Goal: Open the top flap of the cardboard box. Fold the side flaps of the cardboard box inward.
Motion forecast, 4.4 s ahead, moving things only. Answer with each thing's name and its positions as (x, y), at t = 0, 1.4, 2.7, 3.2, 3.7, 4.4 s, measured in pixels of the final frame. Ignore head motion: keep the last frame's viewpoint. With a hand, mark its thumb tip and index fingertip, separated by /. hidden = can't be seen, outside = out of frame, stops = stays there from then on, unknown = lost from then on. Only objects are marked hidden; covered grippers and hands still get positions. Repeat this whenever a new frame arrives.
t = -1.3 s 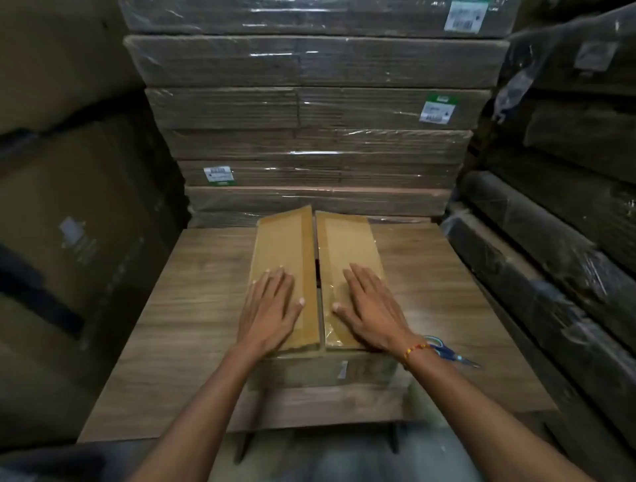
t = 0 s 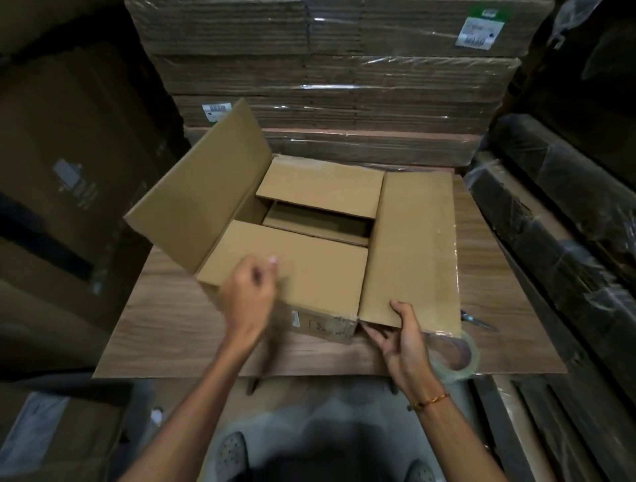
brown cardboard box: (310, 244) (325, 322) (329, 323) (329, 320) (338, 320) (329, 318)
left hand: (270, 255)/(267, 277) (339, 318)/(349, 303) (366, 338)/(361, 314) (359, 332)/(356, 314) (300, 403)/(315, 396) (346, 352)/(318, 298)
right hand: (387, 303)/(384, 295) (385, 326)/(371, 334) (385, 331)/(373, 319) (385, 329)/(372, 318) (385, 329)/(374, 321) (386, 328)/(373, 328)

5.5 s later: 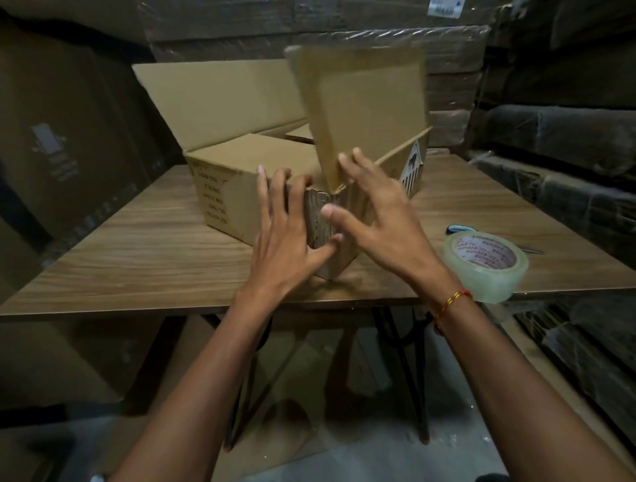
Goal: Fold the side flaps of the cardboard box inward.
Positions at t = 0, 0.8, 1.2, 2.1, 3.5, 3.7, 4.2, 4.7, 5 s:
left hand: (342, 233)/(306, 178) (340, 235)/(284, 175) (340, 235)/(292, 175) (341, 239)/(294, 176) (342, 253)/(291, 176) (346, 252)/(294, 177) (339, 254)/(291, 178) (344, 250)/(291, 181) (341, 255)/(312, 180)
right hand: (324, 208)/(342, 152) (317, 200)/(325, 181) (313, 204)/(328, 186) (336, 203)/(326, 179) (307, 217)/(327, 189) (316, 191)/(330, 190) (316, 248)/(326, 181) (311, 227)/(319, 171) (324, 213)/(317, 174)

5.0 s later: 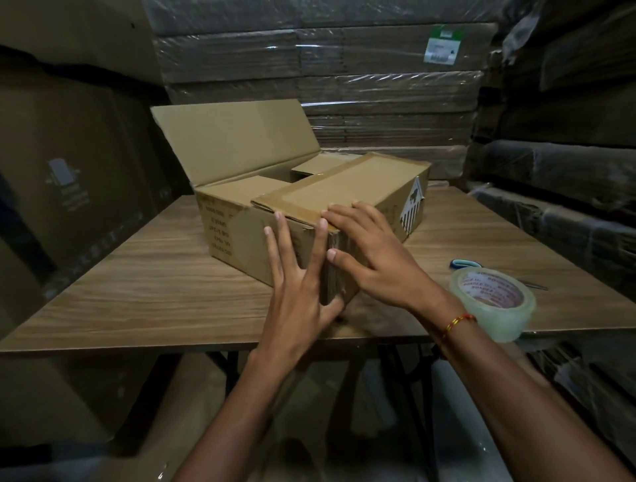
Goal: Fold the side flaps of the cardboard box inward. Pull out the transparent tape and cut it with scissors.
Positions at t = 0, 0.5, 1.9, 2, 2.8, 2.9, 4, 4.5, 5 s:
roll of clear tape: (492, 302) (492, 302) (493, 301) (491, 301) (511, 309) (512, 311) (483, 295) (486, 299) (490, 300)
strip of clear tape: hidden hidden hidden hidden (438, 312) (437, 315) (420, 306) stops
left hand: (347, 291)/(319, 218) (354, 289)/(327, 217) (449, 306)/(452, 299) (448, 303)/(450, 302) (403, 291)/(404, 297) (406, 292)/(408, 297) (391, 298)/(390, 301) stops
right hand: (331, 251)/(323, 212) (331, 262)/(325, 210) (502, 307)/(486, 293) (497, 309)/(483, 296) (535, 322)/(533, 323) (513, 328)/(538, 329) (474, 310)/(496, 313) (493, 322)/(493, 317) (504, 331)/(491, 315)

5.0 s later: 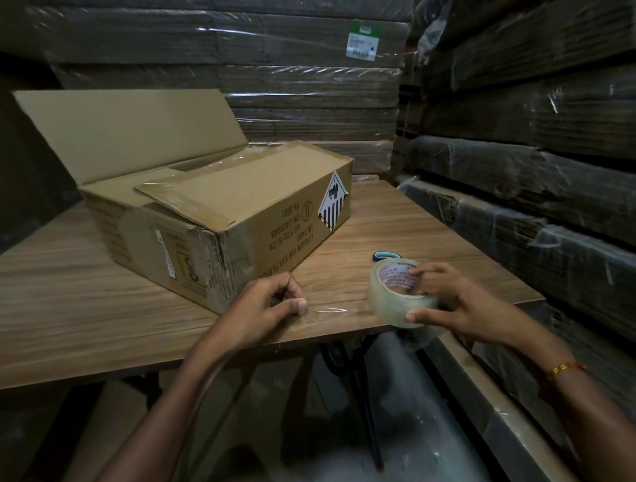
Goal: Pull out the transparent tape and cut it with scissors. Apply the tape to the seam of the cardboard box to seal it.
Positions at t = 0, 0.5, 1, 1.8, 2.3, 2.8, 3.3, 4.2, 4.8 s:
blue-handled scissors: (389, 256) (387, 255) (386, 256) (380, 238) (370, 252) (374, 229) (401, 241) (310, 268) (310, 268)
strip of clear tape: (336, 308) (336, 307) (336, 309) (335, 309) (334, 309) (314, 320) (288, 335) (252, 348) (256, 330)
left hand: (307, 302)/(304, 303) (304, 300)/(302, 302) (305, 298)/(303, 300) (304, 299)/(302, 300) (303, 298)/(301, 300) (280, 310)/(279, 313) (262, 339)/(257, 336) (221, 357)/(216, 355) (245, 404)/(242, 377)
right hand: (409, 320)/(401, 305) (398, 252)/(387, 253) (386, 256)/(384, 258) (374, 239)/(373, 200) (360, 246)/(365, 232) (371, 203)/(374, 199) (395, 239)/(398, 232) (277, 312)/(278, 290) (258, 299)/(268, 295)

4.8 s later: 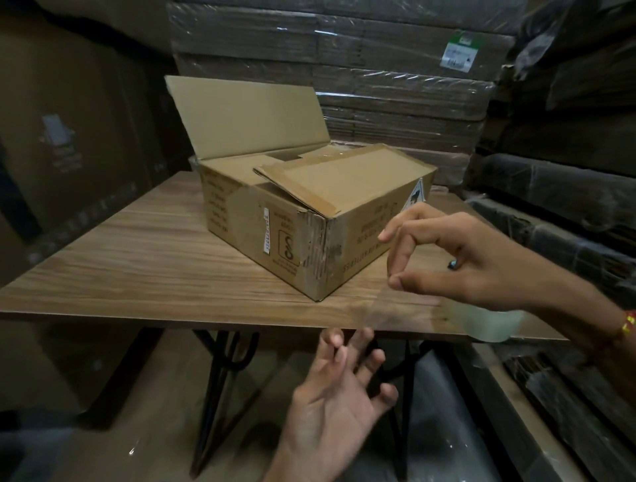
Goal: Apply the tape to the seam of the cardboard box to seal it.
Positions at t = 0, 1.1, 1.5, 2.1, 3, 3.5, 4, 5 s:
strip of clear tape: (380, 310) (374, 316) (382, 313) (352, 284) (325, 253) stops
left hand: (370, 371)/(352, 350) (382, 299)/(360, 296) (375, 334)/(367, 335) (342, 318)/(337, 311) (326, 282)/(318, 275) (324, 280)/(315, 274) (323, 277)/(315, 273) (320, 277)/(312, 274)
right hand: (393, 282)/(394, 281) (380, 290)/(385, 286) (391, 287)/(392, 283) (363, 246)/(356, 245) (326, 228)/(321, 197) (327, 223)/(337, 197) (325, 221)/(337, 195) (327, 224)/(332, 220)

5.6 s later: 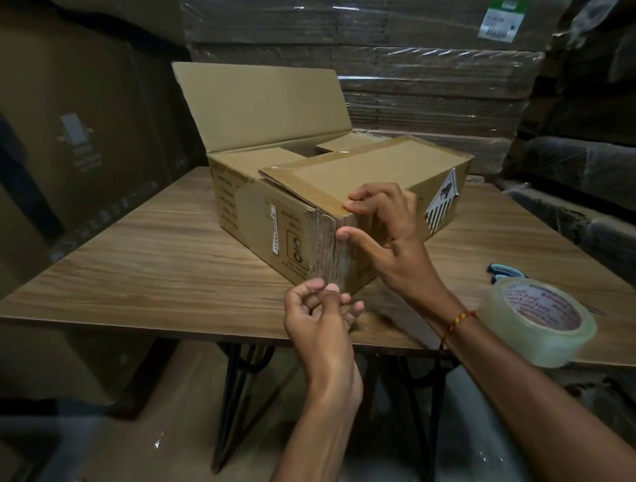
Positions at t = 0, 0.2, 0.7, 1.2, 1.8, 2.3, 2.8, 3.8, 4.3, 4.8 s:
right hand: (341, 229)/(345, 210) (341, 237)/(346, 208) (342, 239)/(345, 206) (334, 228)/(328, 225) (331, 221)/(344, 194) (335, 230)/(344, 211) (346, 216)/(345, 213) (345, 224)/(348, 212) (339, 250)/(348, 212) (343, 235)/(345, 213)

